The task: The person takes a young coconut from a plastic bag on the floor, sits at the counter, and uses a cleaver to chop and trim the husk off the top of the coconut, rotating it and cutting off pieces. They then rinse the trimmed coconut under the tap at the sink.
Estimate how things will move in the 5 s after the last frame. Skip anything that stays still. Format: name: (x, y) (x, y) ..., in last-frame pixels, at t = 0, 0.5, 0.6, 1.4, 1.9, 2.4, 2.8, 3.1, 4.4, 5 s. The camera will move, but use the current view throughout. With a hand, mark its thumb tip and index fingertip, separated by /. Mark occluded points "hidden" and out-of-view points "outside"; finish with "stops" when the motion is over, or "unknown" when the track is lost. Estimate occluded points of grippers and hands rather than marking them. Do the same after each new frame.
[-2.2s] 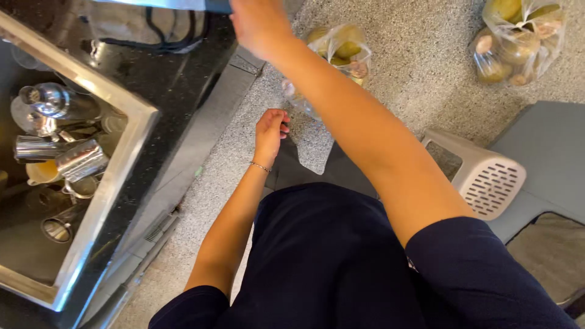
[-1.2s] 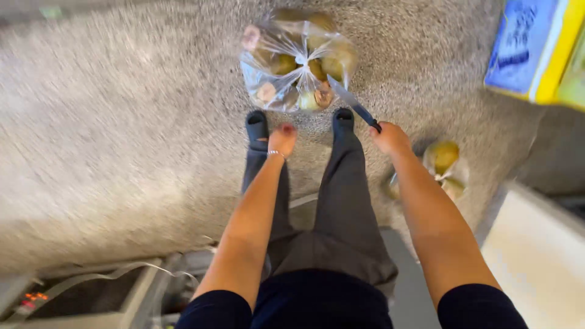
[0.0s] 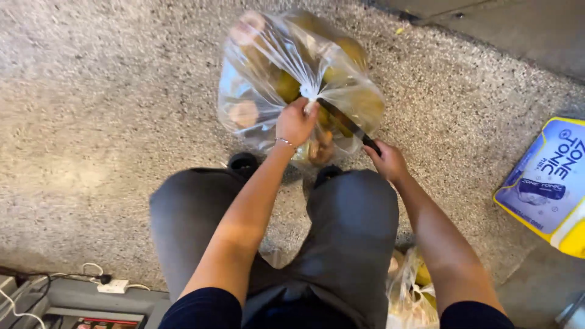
large black-handled knife: (346, 122) (304, 92) (292, 91) (316, 97) (324, 33) (329, 44) (357, 58) (356, 80) (384, 155) (379, 103)
large clear plastic bag of coconuts: (300, 87) (304, 77) (297, 78) (288, 68) (291, 80) (324, 78) (312, 74) (295, 77) (193, 259) (193, 259)
young green coconut: (315, 148) (315, 148) (315, 148) (315, 148) (315, 148) (315, 148) (320, 128) (313, 125) (135, 183) (36, 137)
left hand: (318, 109)/(309, 107) (315, 110)/(305, 106) (314, 109)/(305, 105) (304, 103)/(299, 99) (299, 113)/(296, 114) (301, 119)/(293, 115) (340, 128)/(311, 101) (332, 128)/(299, 109) (148, 171)/(184, 128) (81, 118)/(59, 67)
right hand: (366, 150)/(371, 150) (345, 114)/(357, 110) (342, 114)/(355, 109) (374, 121)/(391, 120) (365, 86)/(380, 84) (338, 73)/(343, 71) (364, 95)/(358, 96) (354, 99)/(354, 102) (376, 112)/(387, 126) (359, 81)/(374, 103)

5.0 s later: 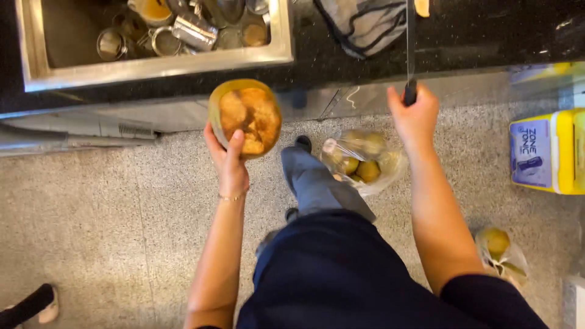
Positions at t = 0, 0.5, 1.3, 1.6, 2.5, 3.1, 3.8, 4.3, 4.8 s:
large black-handled knife: (410, 50) (300, 60) (242, 115) (242, 115) (242, 115) (242, 115) (242, 115) (296, 124) (365, 79)
young green coconut: (245, 117) (242, 93) (246, 69) (245, 66) (244, 65) (245, 62) (258, 62) (265, 58) (285, 56)
pale husk slice: hidden (360, 40) (304, 42) (320, 49) hidden hidden hidden hidden hidden
pale husk slice: (421, 7) (421, 7) (421, 7) (421, 7) (294, 95) hidden hidden hidden hidden
rounded pale husk slice: hidden (295, 23) (295, 23) (295, 23) (295, 23) (286, 45) hidden hidden hidden
left hand: (233, 131)/(214, 111) (230, 109)/(216, 91) (232, 83)/(211, 65) (235, 77)/(215, 58) (244, 70)/(219, 48) (248, 68)/(220, 45) (274, 75)/(259, 34) (283, 85)/(284, 40) (288, 90)/(277, 29)
right hand: (390, 84)/(405, 96) (329, 88)/(345, 83) (299, 68)/(317, 36) (310, 60)/(323, 46) (286, 99)/(299, 88) (292, 61)/(294, 50) (306, 102)/(325, 82) (337, 160)/(338, 135) (352, 125)/(359, 111)

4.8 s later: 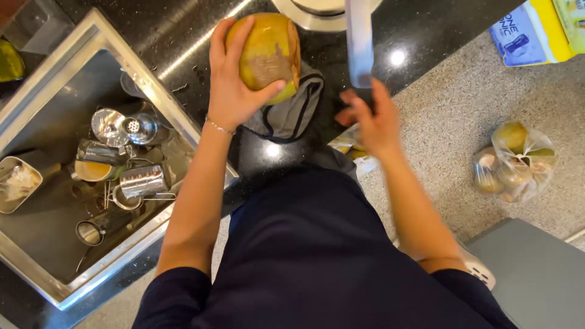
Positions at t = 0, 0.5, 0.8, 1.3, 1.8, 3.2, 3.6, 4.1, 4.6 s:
large black-handled knife: (360, 48) (303, 26) (286, 23) (275, 23) (271, 24) (279, 38) (274, 36) (273, 31) (285, 55)
young green coconut: (265, 57) (258, 51) (254, 51) (249, 53) (245, 52) (241, 49) (235, 42) (236, 37) (253, 73)
left hand: (281, 86)/(248, 26) (280, 99)/(234, 23) (283, 90)/(226, 29) (277, 90)/(226, 21) (273, 93)/(236, 23) (268, 88)/(224, 17) (265, 85)/(217, 16) (260, 79)/(217, 8) (290, 110)/(246, 43)
right hand: (358, 98)/(362, 81) (307, 81)/(306, 61) (313, 96)/(315, 80) (303, 104)/(309, 91) (296, 102)/(304, 92) (300, 106)/(306, 92) (297, 104)/(303, 89) (289, 91)/(295, 76) (304, 115)/(312, 106)

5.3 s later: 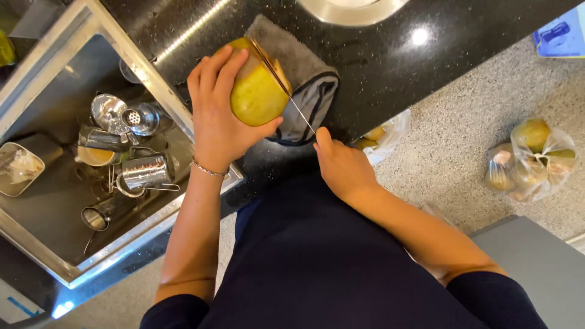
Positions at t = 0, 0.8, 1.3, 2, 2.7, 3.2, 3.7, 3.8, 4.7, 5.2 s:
large black-handled knife: (288, 93) (290, 93) (284, 74) (289, 78) (303, 82) (321, 80) (314, 66) (316, 72) (301, 118) (301, 118)
young green coconut: (251, 82) (256, 86) (255, 75) (257, 83) (254, 97) (265, 118) (272, 112) (262, 113) (265, 108) (275, 115)
large round husk slice: hidden hidden (282, 66) (297, 66) (306, 63) (306, 63) (306, 63) (306, 63) (309, 36) (357, 22)
left hand: (276, 116)/(244, 52) (276, 115)/(245, 50) (275, 114)/(244, 48) (274, 121)/(251, 47) (264, 134)/(233, 68) (278, 173)/(216, 102) (289, 150)/(267, 107) (277, 149)/(243, 109) (292, 133)/(254, 91) (299, 132)/(261, 94)
right hand: (314, 141)/(322, 133) (310, 132)/(317, 120) (307, 114)/(315, 108) (307, 113)/(316, 101) (323, 125)/(332, 118) (327, 135)/(335, 117) (354, 111)/(360, 96) (351, 111)/(358, 97) (329, 51)/(329, 39) (364, 44)/(377, 24)

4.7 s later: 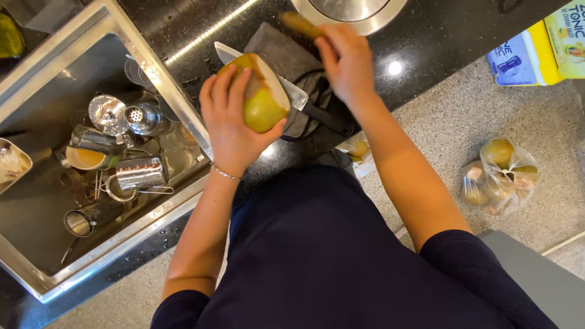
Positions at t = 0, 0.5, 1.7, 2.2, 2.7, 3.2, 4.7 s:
large black-handled knife: (292, 94) (292, 94) (360, 54) (386, 77) (362, 65) (361, 58) (348, 44)
young green coconut: (256, 93) (265, 102) (277, 113) (296, 102) (281, 123) (276, 96) (248, 78)
gray cloth with black trim: (291, 75) (291, 75) (291, 75) (291, 75) (291, 75) (291, 75) (322, 71)
large round husk slice: (302, 26) (346, 18) hidden hidden hidden hidden hidden
left hand: (282, 122)/(246, 74) (288, 121)/(252, 78) (277, 157)/(232, 101) (303, 126)/(287, 66) (287, 160)/(254, 103) (298, 115)/(260, 59) (237, 99)/(217, 60)
right hand: (318, 44)/(319, 32) (351, 40)/(364, 21) (345, 103)/(335, 113) (358, 129)/(344, 138) (352, 114)/(343, 94) (359, 122)/(366, 108) (343, 95)/(351, 77)

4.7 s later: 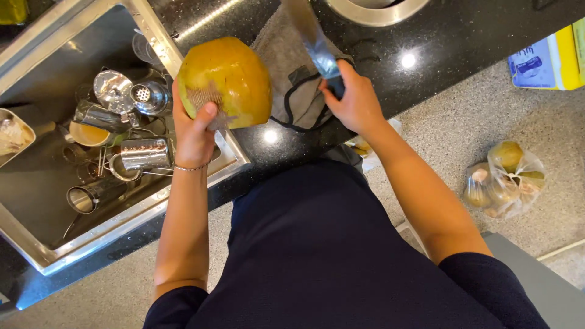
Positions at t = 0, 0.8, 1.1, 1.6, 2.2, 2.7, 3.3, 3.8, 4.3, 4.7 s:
large black-handled knife: (315, 44) (385, 59) (352, 50) (296, 51) (300, 54) (299, 63) (292, 51) (285, 52) (292, 62) (313, 59)
young green coconut: (225, 83) (222, 89) (263, 78) (274, 82) (270, 80) (267, 76) (269, 73) (267, 70) (277, 76) (264, 79)
small oval husk slice: hidden hidden hidden hidden hidden hidden hidden hidden (308, 59) (318, 34)
left hand: (215, 105)/(195, 68) (227, 108)/(181, 67) (277, 109)/(231, 45) (296, 105)/(262, 56) (294, 103)/(260, 57) (293, 101)/(262, 52) (292, 96)/(259, 44) (288, 97)/(258, 42) (286, 92)/(255, 37) (269, 92)/(237, 41)
right hand: (323, 92)/(329, 73) (354, 116)/(372, 96) (352, 96)/(362, 84) (320, 116)/(330, 107) (326, 124)/(336, 112) (324, 127)/(335, 115) (311, 111)/(321, 96) (304, 107)/(314, 97) (311, 114)/(322, 100) (320, 100)/(333, 92)

